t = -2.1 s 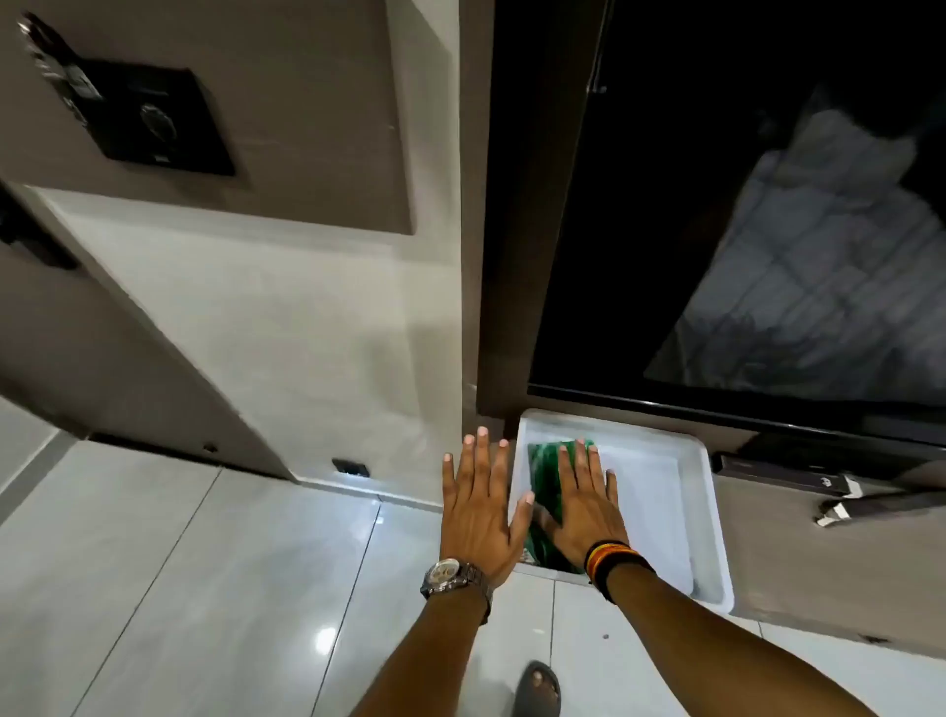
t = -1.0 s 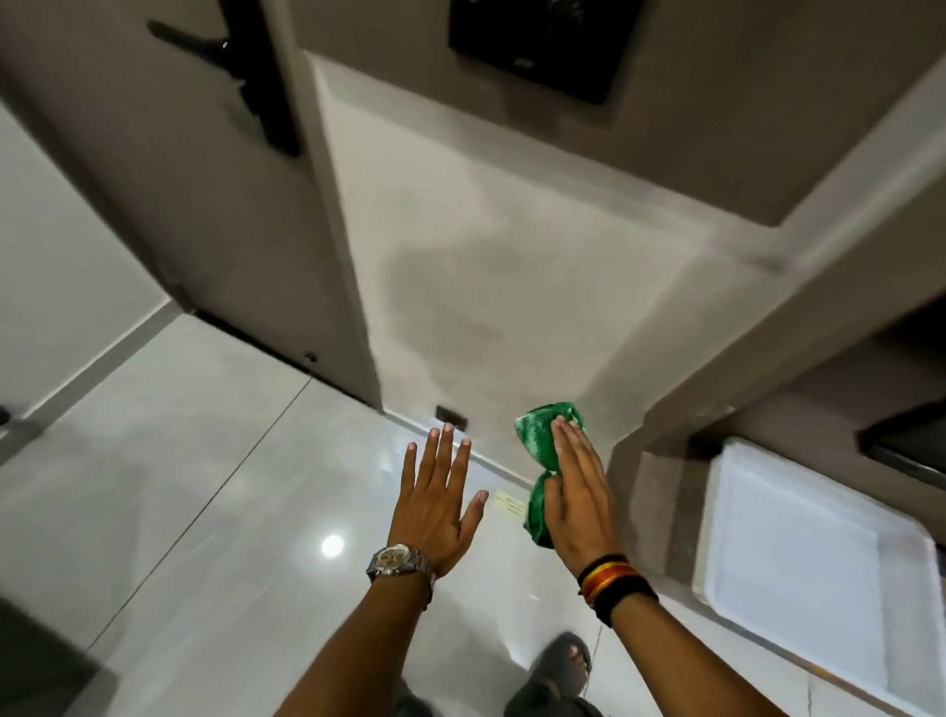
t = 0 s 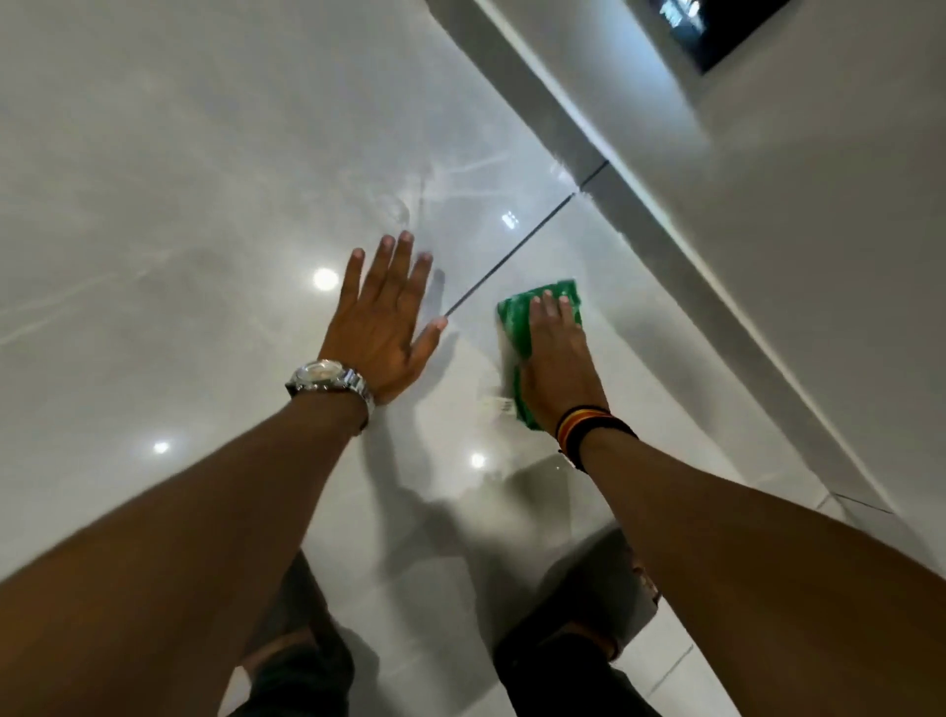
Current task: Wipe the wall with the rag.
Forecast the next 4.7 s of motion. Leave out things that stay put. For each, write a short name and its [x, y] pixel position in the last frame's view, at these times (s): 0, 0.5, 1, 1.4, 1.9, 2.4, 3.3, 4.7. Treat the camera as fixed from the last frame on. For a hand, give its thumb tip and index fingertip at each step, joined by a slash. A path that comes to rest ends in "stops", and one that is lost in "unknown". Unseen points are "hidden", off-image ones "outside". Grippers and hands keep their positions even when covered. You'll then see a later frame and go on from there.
green rag: [540, 344] [620, 351] [566, 236] [524, 225] [543, 199] [514, 170] [634, 345] [549, 211]
left hand: [439, 317]/[421, 251] [438, 283]/[433, 227] [437, 282]/[430, 225] [435, 281]/[428, 223] [435, 284]/[430, 225] [435, 283]/[430, 224] [437, 281]/[431, 223] [420, 265]/[404, 213]
right hand: [541, 355]/[545, 296] [606, 358]/[622, 311] [552, 248]/[551, 188] [520, 248]/[497, 191] [531, 208]/[529, 165] [513, 183]/[500, 130] [617, 359]/[632, 306] [546, 226]/[536, 169]

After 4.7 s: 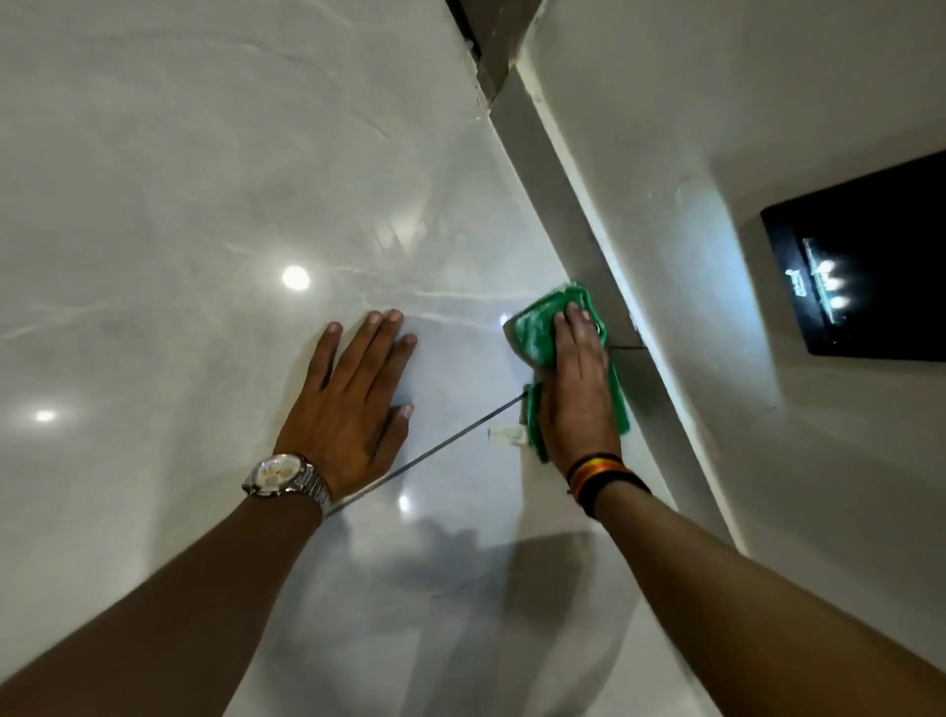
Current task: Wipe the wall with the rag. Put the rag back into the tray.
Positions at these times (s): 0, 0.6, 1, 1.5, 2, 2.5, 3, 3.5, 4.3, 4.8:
green rag: [566, 367] [547, 312] [457, 253] [453, 152] [482, 224] [627, 490] [537, 424] [583, 399] [472, 484] hidden
left hand: [403, 394]/[400, 327] [404, 397]/[404, 329] [403, 403]/[406, 333] [409, 401]/[407, 332] [404, 401]/[408, 333] [404, 401]/[406, 331] [404, 401]/[409, 331] [408, 403]/[411, 332] [352, 506]/[340, 442] unknown
right hand: [559, 380]/[564, 316] [556, 330]/[549, 254] [456, 282]/[430, 203] [440, 159]/[447, 79] [468, 239]/[471, 164] [599, 509]/[620, 445] [526, 449]/[527, 383] [568, 416]/[583, 345] [488, 485]/[476, 424] unknown

